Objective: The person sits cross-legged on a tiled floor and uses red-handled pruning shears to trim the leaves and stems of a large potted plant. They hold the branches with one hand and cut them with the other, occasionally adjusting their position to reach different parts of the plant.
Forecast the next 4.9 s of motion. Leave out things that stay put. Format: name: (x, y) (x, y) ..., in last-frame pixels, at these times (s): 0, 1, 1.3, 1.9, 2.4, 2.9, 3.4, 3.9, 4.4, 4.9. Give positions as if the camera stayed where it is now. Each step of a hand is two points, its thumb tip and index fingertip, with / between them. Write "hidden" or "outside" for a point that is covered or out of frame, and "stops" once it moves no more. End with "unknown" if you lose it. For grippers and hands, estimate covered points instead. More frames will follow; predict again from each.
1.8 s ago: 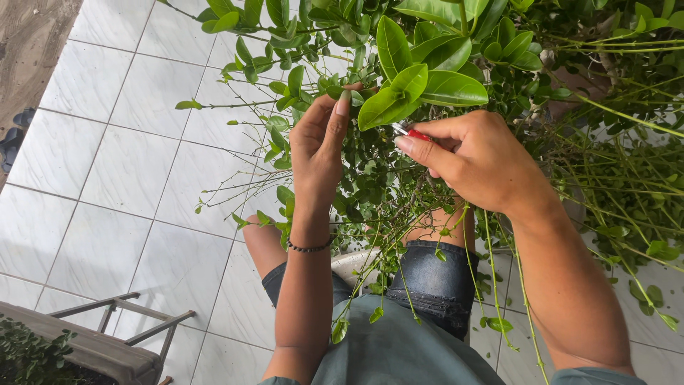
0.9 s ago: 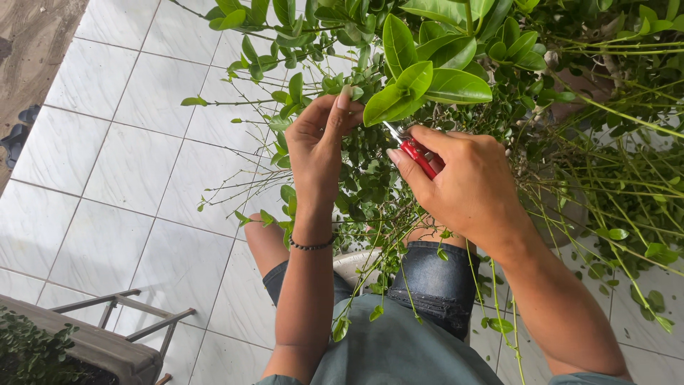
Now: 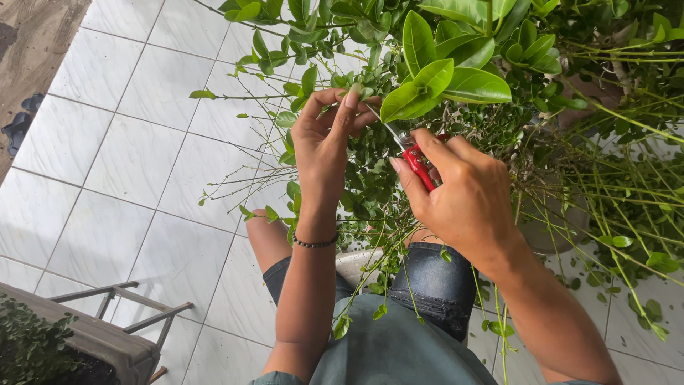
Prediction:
red-handled pruning shears: (410, 153) (412, 149) (411, 155) (413, 143) (416, 145) (415, 145) (441, 249) (429, 319) (370, 382) outside
left hand: (357, 97)/(353, 101) (356, 98)/(354, 103) (355, 97)/(349, 105) (361, 100)/(363, 92) (366, 101)/(367, 91) (360, 102)/(363, 95) (379, 153)/(372, 113) (323, 163)/(320, 160) (195, 232)/(201, 229) (326, 273)/(307, 248)
right hand: (398, 162)/(414, 131) (400, 159)/(415, 134) (401, 161)/(409, 178) (408, 150)/(400, 149) (406, 150)/(405, 143) (403, 151)/(404, 140) (434, 270)/(415, 223) (419, 336)/(404, 294) outside outside

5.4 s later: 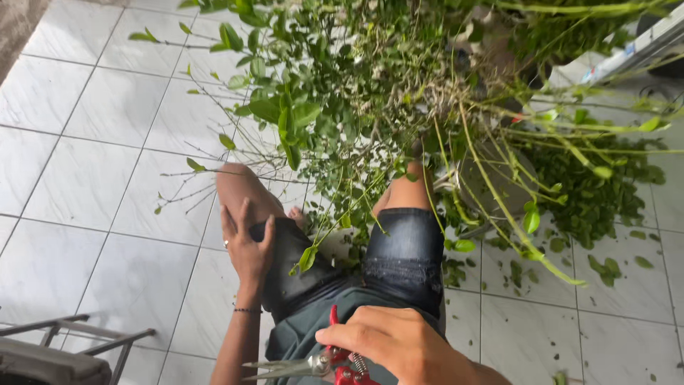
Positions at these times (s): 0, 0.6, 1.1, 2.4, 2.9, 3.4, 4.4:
red-handled pruning shears: (331, 364) (317, 377) (384, 223) hidden (380, 83) (442, 80) (386, 37)
left hand: (272, 221)/(246, 201) (213, 240)/(188, 232) (242, 207)/(240, 200) (249, 36)/(254, 37) (283, 47)/(291, 47) (294, 39)/(327, 42) (294, 33)/(341, 35)
right hand: outside/(319, 337) (328, 374)/(309, 368) (387, 229)/(372, 228) unknown

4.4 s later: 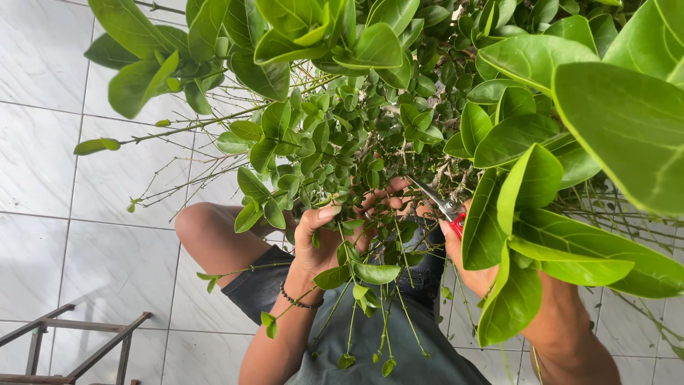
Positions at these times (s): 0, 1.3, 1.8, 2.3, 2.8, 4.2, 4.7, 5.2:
red-handled pruning shears: (455, 215) (462, 205) (460, 203) (451, 195) (450, 196) (498, 200) (498, 194) (443, 185)
left hand: (332, 210)/(387, 180) (333, 209)/(377, 184) (332, 211)/(360, 187) (332, 210)/(377, 169) (329, 208)/(374, 214) (336, 211)/(394, 176) (328, 210)/(384, 166) (331, 210)/(395, 168)
right hand: (445, 229)/(471, 209) (464, 222)/(490, 195) (457, 220)/(469, 187) (491, 227)/(493, 198) (494, 236)/(508, 228) (488, 215)/(496, 223) (486, 216)/(503, 206) (479, 230)/(502, 205)

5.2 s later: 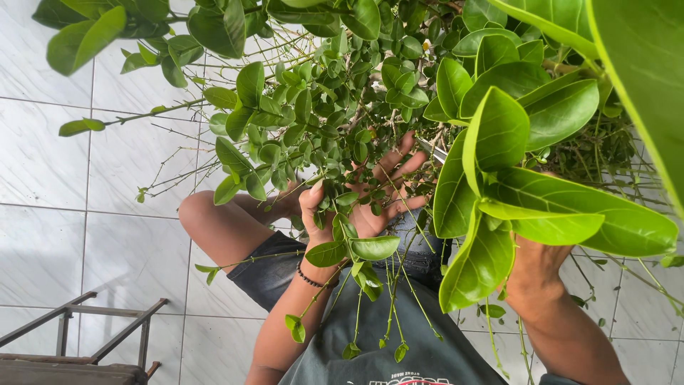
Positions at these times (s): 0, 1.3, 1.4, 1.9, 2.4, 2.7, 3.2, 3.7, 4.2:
red-handled pruning shears: (444, 159) (452, 171) (448, 168) (448, 165) (465, 162) (475, 160) (492, 158) (484, 157) (479, 152)
left hand: (322, 185)/(389, 140) (306, 167)/(381, 134) (306, 169)/(392, 144) (313, 170)/(382, 153) (314, 169)/(380, 142) (310, 172)/(391, 145) (329, 163)/(382, 140) (310, 173)/(347, 165) (312, 172)/(360, 150)
right hand: (482, 204)/(506, 177) (480, 192)/(506, 206) (478, 191)/(497, 206) (469, 185)/(498, 159) (471, 197)/(491, 192) (439, 196)/(467, 195) (452, 174)/(469, 172) (456, 178)/(467, 189) (445, 178)/(457, 172)

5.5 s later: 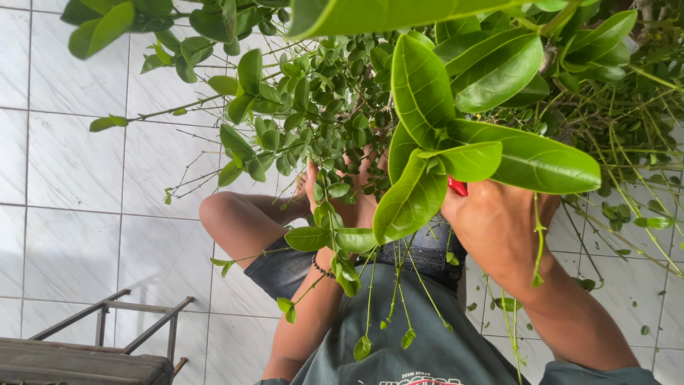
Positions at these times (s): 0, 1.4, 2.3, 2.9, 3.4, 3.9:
left hand: (313, 164)/(346, 156) (321, 149)/(352, 135) (302, 165)/(348, 141) (300, 164)/(346, 136) (307, 164)/(343, 141) (312, 160)/(340, 144)
right hand: (450, 158)/(461, 167) (441, 145)/(460, 164) (448, 139)/(462, 161) (452, 147)/(459, 168) (451, 146)/(457, 157) (441, 168)/(458, 193)

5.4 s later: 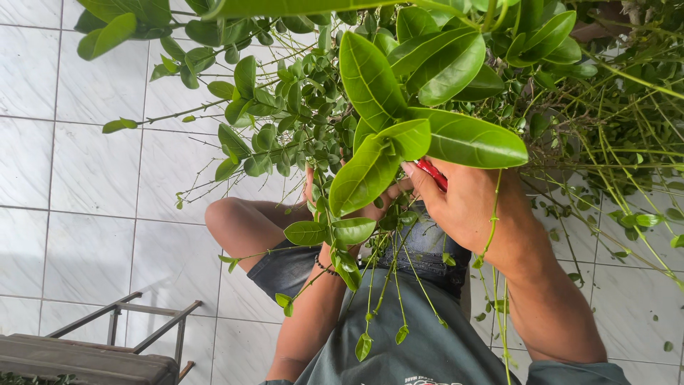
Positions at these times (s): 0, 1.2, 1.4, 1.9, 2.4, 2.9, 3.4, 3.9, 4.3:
red-handled pruning shears: (426, 168) (449, 260) (424, 244) (398, 233) (394, 217) stops
left hand: (334, 161)/(382, 145) (418, 200)/(424, 187) (373, 192)/(379, 181) (342, 199)/(347, 181) (349, 195)/(357, 191) (345, 193)/(348, 200) (356, 200)/(352, 203) (349, 199)/(343, 201) (349, 193)/(354, 209)
right hand: (408, 163)/(412, 145) (443, 274)/(448, 232) (420, 263)/(420, 216) (385, 239)/(398, 207) (388, 219)/(395, 196) (397, 214)/(402, 197) (402, 214)/(400, 196) (391, 218)/(398, 196) (388, 217)/(397, 195)

